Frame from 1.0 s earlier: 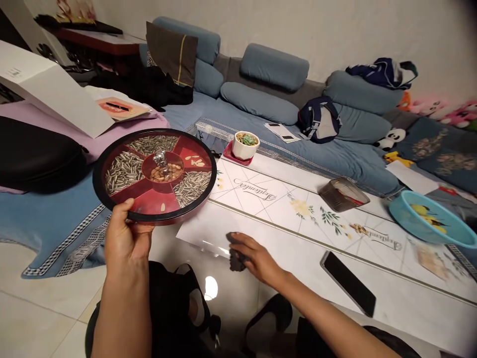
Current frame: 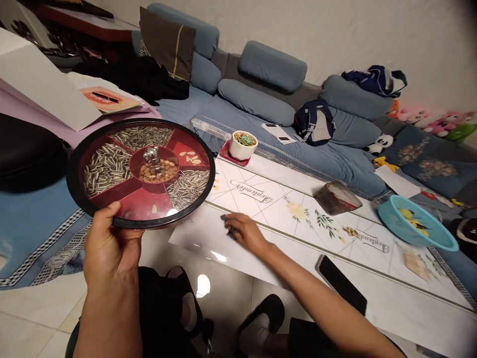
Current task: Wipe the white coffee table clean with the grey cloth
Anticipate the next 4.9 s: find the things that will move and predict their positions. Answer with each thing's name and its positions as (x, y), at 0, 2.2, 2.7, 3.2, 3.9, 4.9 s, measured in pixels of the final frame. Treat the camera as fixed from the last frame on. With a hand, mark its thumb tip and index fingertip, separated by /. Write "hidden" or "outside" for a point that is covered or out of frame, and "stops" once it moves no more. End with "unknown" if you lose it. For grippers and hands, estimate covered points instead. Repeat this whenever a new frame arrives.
round red snack tray with lid: (142, 174) hidden hidden (171, 166) (229, 185) (231, 190)
grey cloth: (230, 228) (226, 213) (231, 171) (252, 194) (288, 234) (286, 270)
right hand: (235, 224)/(225, 220) (229, 214)/(221, 206) (231, 175)/(227, 168) (195, 214)/(189, 208) (288, 241)/(282, 231) (286, 278)/(277, 262)

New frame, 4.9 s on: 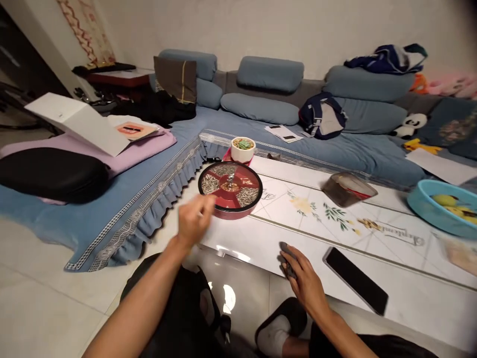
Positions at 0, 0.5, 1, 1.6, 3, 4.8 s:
grey cloth: (287, 261) (181, 230) (294, 258) (276, 244) (301, 244) (280, 172)
left hand: (216, 205)/(219, 204) outside/(279, 344) unknown
right hand: (288, 269)/(277, 253) (180, 238)/(178, 231) (289, 262)/(286, 244) (352, 292)/(343, 291) (360, 293)/(366, 263) unknown

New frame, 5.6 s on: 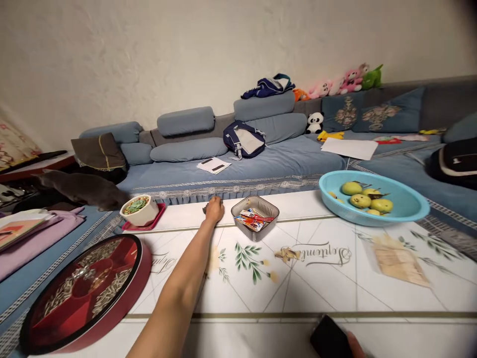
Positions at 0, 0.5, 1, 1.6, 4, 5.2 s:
grey cloth: (207, 208) (204, 319) (189, 274) (169, 328) hidden (251, 328)
black smartphone: hidden (333, 353) (330, 354) (333, 353) (339, 347) (340, 346)
left hand: (220, 204)/(221, 199) (216, 343)/(230, 322) (209, 271)/(214, 257) (192, 318)/(198, 300) unknown

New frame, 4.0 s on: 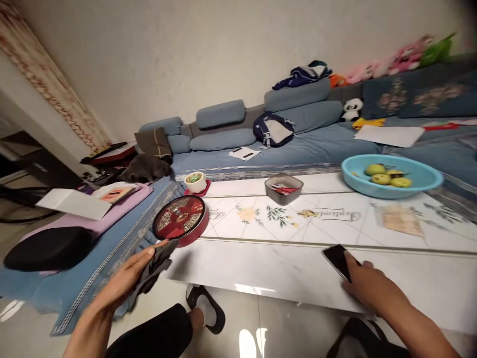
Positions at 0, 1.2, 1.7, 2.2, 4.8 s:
grey cloth: hidden (280, 247) (248, 228) (224, 248) (242, 257)
black smartphone: (341, 263) (342, 261) (341, 265) (347, 269) (303, 247)
right hand: (349, 278)/(347, 255) (362, 284)/(347, 257) (353, 280)/(350, 253) (355, 283)/(357, 257) (302, 265)/(313, 234)

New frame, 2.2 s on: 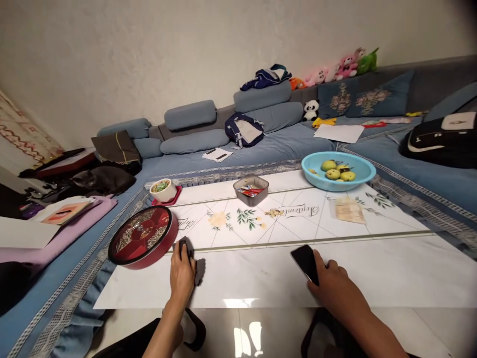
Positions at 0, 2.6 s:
grey cloth: (192, 261) (210, 269)
black smartphone: (308, 264) (268, 249)
left hand: (193, 254)/(189, 241) (216, 274)/(209, 255)
right hand: (314, 276)/(316, 251) (266, 268)/(277, 234)

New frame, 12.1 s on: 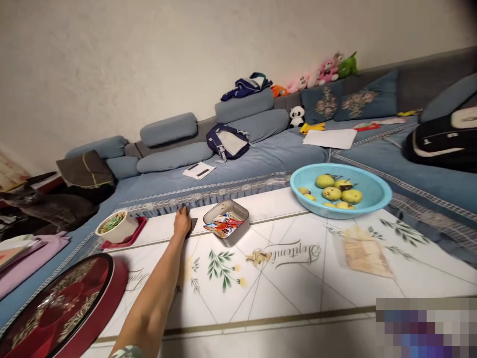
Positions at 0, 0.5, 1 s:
grey cloth: (186, 217) (199, 281) (201, 324)
left hand: (190, 217)/(186, 208) (199, 298)/(200, 271) (216, 347)/(210, 305)

